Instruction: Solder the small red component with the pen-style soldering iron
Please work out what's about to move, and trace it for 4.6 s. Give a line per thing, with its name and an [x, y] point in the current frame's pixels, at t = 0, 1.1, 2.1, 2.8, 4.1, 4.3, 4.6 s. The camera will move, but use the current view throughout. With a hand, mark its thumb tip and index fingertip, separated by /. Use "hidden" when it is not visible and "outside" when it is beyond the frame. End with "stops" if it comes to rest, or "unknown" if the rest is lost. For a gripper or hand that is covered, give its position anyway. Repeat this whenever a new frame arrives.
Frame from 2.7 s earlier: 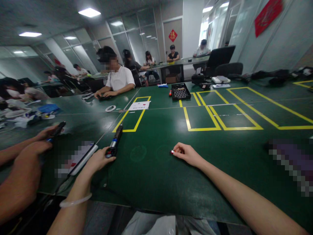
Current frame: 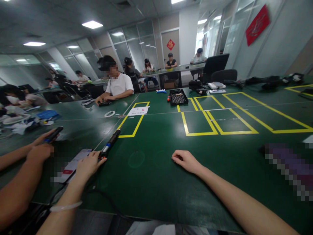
black and blue pen-style soldering iron: [110, 144] [108, 147] [108, 147] hidden [173, 143] stops
left hand: [106, 157]/[102, 154] [174, 155]/[172, 153] [169, 152]/[170, 152] unknown

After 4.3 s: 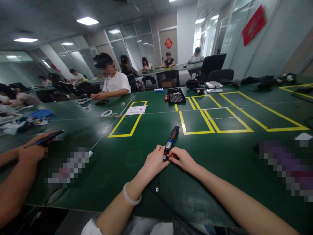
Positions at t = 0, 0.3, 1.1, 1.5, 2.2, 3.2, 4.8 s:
black and blue pen-style soldering iron: [171, 142] [171, 141] [125, 145] [107, 144] [106, 146] [106, 146] hidden
small red component: [168, 155] hidden hidden hidden [155, 149] [169, 154] [168, 157]
left hand: [168, 161]/[167, 150] [170, 158]/[168, 145] [122, 160]/[119, 150] [105, 158]/[102, 150] [154, 149]/[156, 148] [169, 157]/[170, 155] unknown

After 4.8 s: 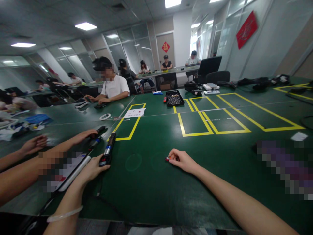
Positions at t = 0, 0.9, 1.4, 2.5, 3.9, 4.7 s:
black and blue pen-style soldering iron: hidden [169, 145] [171, 144] [114, 147] [110, 149] [110, 149]

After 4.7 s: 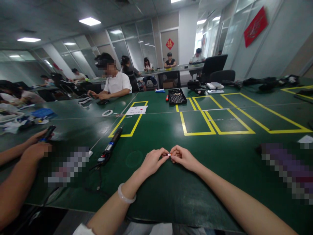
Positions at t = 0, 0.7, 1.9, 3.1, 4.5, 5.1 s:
black and blue pen-style soldering iron: [111, 145] hidden [172, 144] [128, 145] [114, 145] [114, 145]

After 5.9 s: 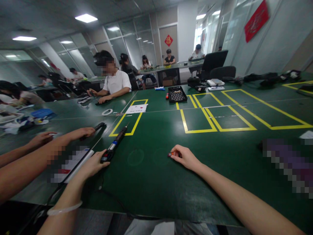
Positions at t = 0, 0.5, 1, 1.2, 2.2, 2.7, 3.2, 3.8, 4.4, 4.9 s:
black and blue pen-style soldering iron: [114, 144] [139, 141] [170, 140] [172, 141] [167, 140] [124, 142] [120, 140] [118, 144] stops
left hand: [110, 161]/[108, 150] [141, 157]/[137, 147] [169, 160]/[167, 148] [171, 161]/[169, 148] [163, 156]/[161, 143] [121, 157]/[117, 147] [116, 156]/[113, 155] [170, 152]/[173, 145] [172, 155]/[173, 153] [143, 150]/[139, 140]

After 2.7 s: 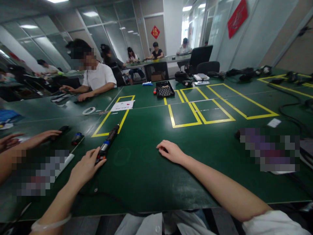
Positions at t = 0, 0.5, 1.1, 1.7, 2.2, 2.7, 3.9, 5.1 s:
black and blue pen-style soldering iron: [108, 142] [102, 141] [98, 145] [98, 145] [98, 145] [104, 143] [159, 138] [109, 143]
left hand: [105, 158]/[100, 148] [98, 158]/[95, 158] [156, 148]/[159, 141] [158, 151]/[159, 149] [128, 150]/[124, 139] [104, 159]/[100, 150] [157, 157]/[157, 142] [108, 157]/[104, 149]

